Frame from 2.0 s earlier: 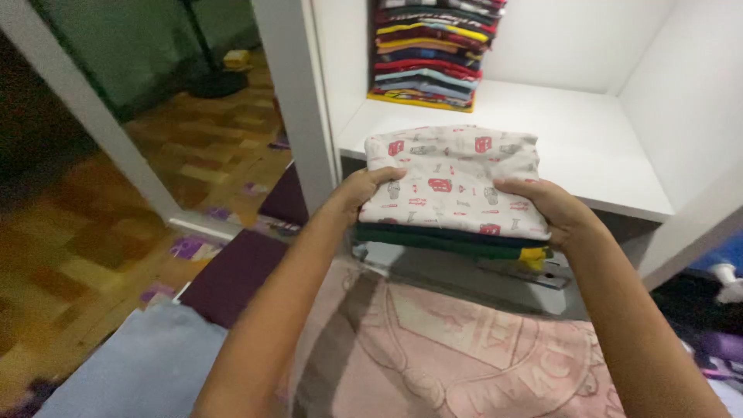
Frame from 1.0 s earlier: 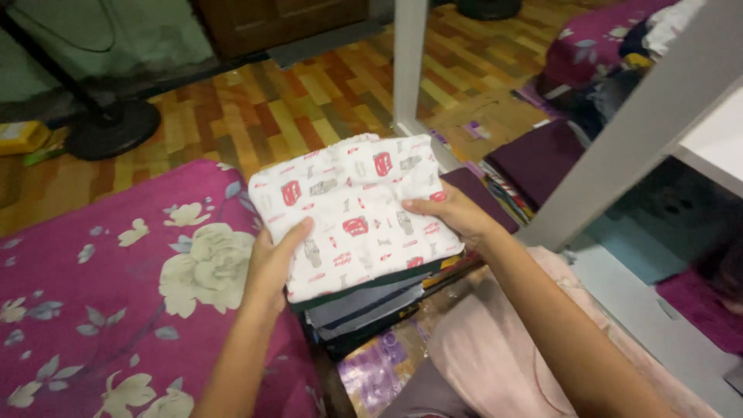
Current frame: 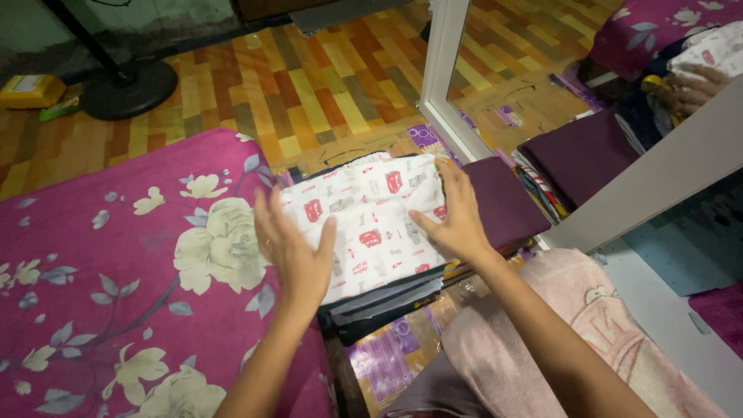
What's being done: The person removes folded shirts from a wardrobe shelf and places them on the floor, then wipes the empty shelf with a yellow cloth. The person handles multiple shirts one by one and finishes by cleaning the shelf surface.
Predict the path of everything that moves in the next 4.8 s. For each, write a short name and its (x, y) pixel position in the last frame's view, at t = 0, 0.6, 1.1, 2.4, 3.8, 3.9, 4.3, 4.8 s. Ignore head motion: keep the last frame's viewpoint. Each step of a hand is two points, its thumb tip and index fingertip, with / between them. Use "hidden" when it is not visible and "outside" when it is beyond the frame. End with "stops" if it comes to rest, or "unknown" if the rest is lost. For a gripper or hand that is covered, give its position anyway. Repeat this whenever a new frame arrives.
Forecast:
left hand: (333, 222)/(275, 189) (371, 217)/(345, 179) (374, 214)/(347, 173) (514, 223)/(498, 164) outside outside outside outside
right hand: (412, 214)/(442, 159) (378, 240)/(377, 194) (387, 243)/(388, 192) (534, 232)/(567, 176) outside outside outside outside

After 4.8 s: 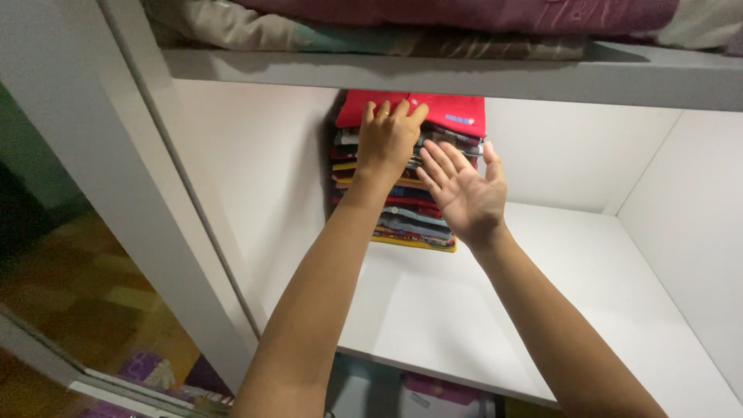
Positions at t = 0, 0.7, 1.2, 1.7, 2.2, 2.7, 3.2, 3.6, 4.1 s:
folded red buttoned shirt: (413, 110) (425, 143) (427, 226) (424, 335) outside outside outside outside outside
left hand: (415, 122)/(417, 113) (395, 202)/(373, 167) (311, 223)/(367, 212) (333, 322)/(364, 314) outside outside outside outside outside
right hand: (490, 143)/(439, 139) (483, 166)/(453, 158) (512, 256)/(477, 226) (507, 352)/(482, 333) outside outside outside outside outside

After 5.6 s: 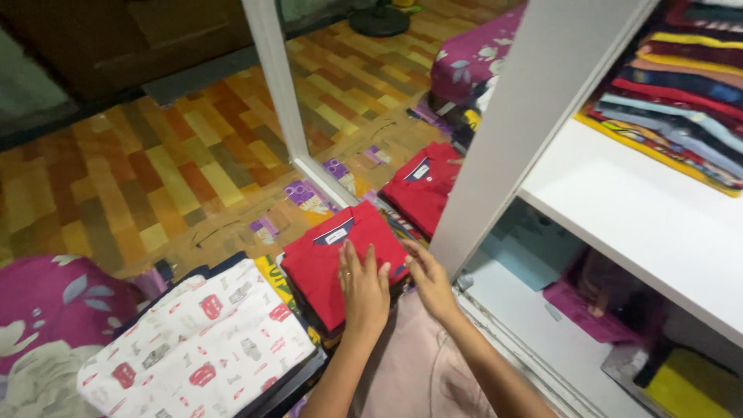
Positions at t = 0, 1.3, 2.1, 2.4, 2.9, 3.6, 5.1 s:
folded black-and-white checkered shirt: outside outside outside outside outside outside (549, 278)
left hand: (387, 265)/(368, 244) outside outside outside outside outside (479, 272)/(482, 238)
right hand: (407, 257)/(404, 241) outside outside outside outside outside (640, 344)/(616, 307)

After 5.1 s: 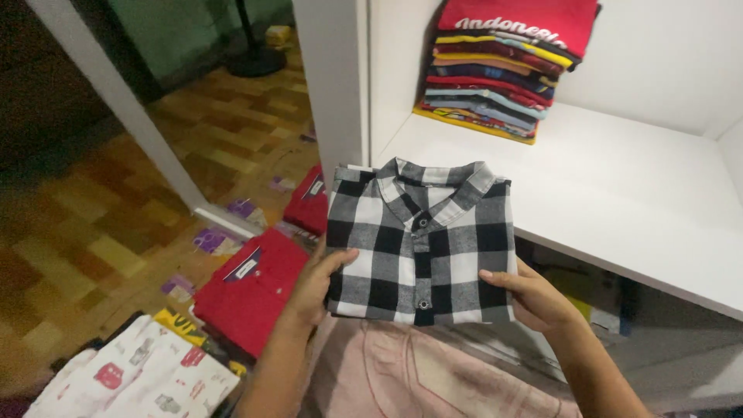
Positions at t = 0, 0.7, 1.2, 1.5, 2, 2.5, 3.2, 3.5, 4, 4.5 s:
folded black-and-white checkered shirt: (420, 244) (259, 271) (263, 280) (259, 282) (250, 274) (255, 279) stops
left hand: (353, 253)/(354, 225) (211, 309)/(193, 294) (232, 310)/(209, 302) (227, 313)/(180, 307) (258, 280)/(224, 265) (265, 289)/(237, 277) (264, 290)/(237, 277) (269, 291)/(244, 271) (296, 276)/(267, 250) (358, 253)/(335, 216)
right hand: (487, 273)/(474, 252) (309, 255)/(305, 232) (304, 260)/(303, 238) (303, 263)/(307, 237) (273, 279)/(271, 242) (274, 295)/(269, 263) (275, 294)/(271, 261) (280, 290)/(277, 254) (301, 277)/(296, 233) (374, 250)/(376, 203)

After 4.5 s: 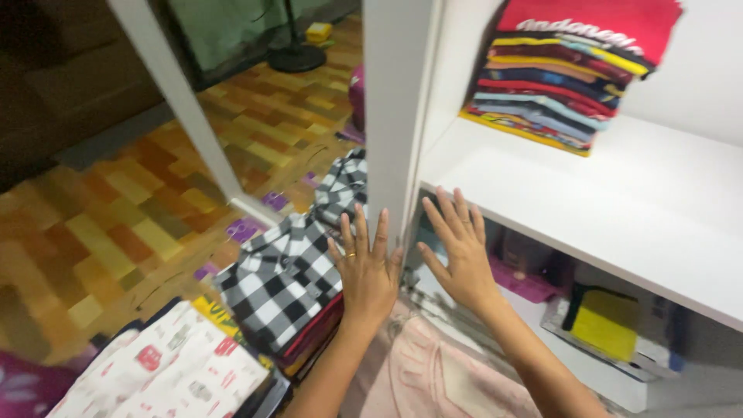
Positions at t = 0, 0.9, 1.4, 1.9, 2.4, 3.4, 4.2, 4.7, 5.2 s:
folded red Indonesia T-shirt bundle: (586, 21) (586, 21) (586, 21) (586, 21) (592, 0) (586, 62) (552, 189) (549, 190) (554, 205)
left hand: (403, 249)/(384, 210) (556, 137)/(560, 84) (584, 46)/(598, 1) (591, 17)/outside outside (508, 32)/(524, 43) (509, 144)/(501, 154) (504, 152)/(495, 153) (499, 167)/(492, 157)
right hand: (420, 247)/(428, 200) (581, 151)/(606, 119) (634, 74)/(626, 61) (646, 36)/(626, 28) (682, 26)/(627, 28) (681, 67)/(652, 64) (634, 190)/(626, 191) (627, 198)/(628, 189) (633, 219)/(643, 200)

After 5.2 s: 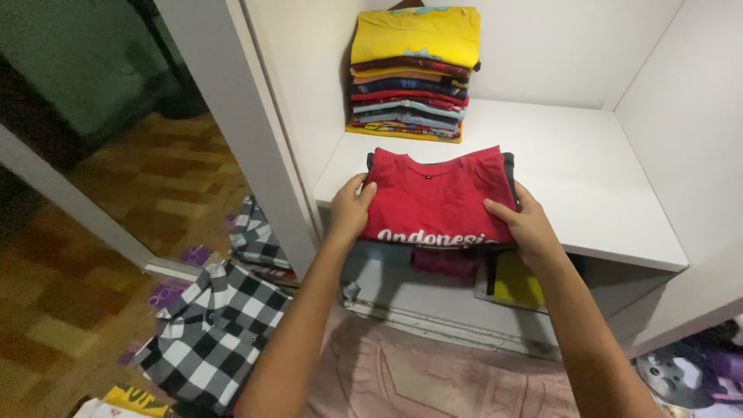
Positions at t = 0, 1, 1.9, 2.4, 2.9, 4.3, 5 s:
folded red Indonesia T-shirt bundle: (439, 200) (225, 345) (213, 339) (202, 338) (211, 337) stops
left hand: (373, 185)/(367, 176) (141, 388)/(133, 374) (167, 387)/(157, 391) (217, 354)/(187, 339) (231, 359)/(207, 341) (301, 289)/(294, 274) (403, 161)/(394, 129)
right hand: (486, 203)/(492, 183) (283, 314)/(275, 278) (265, 298)/(264, 273) (232, 328)/(222, 292) (235, 356)/(225, 317) (319, 263)/(310, 235) (435, 144)/(426, 130)

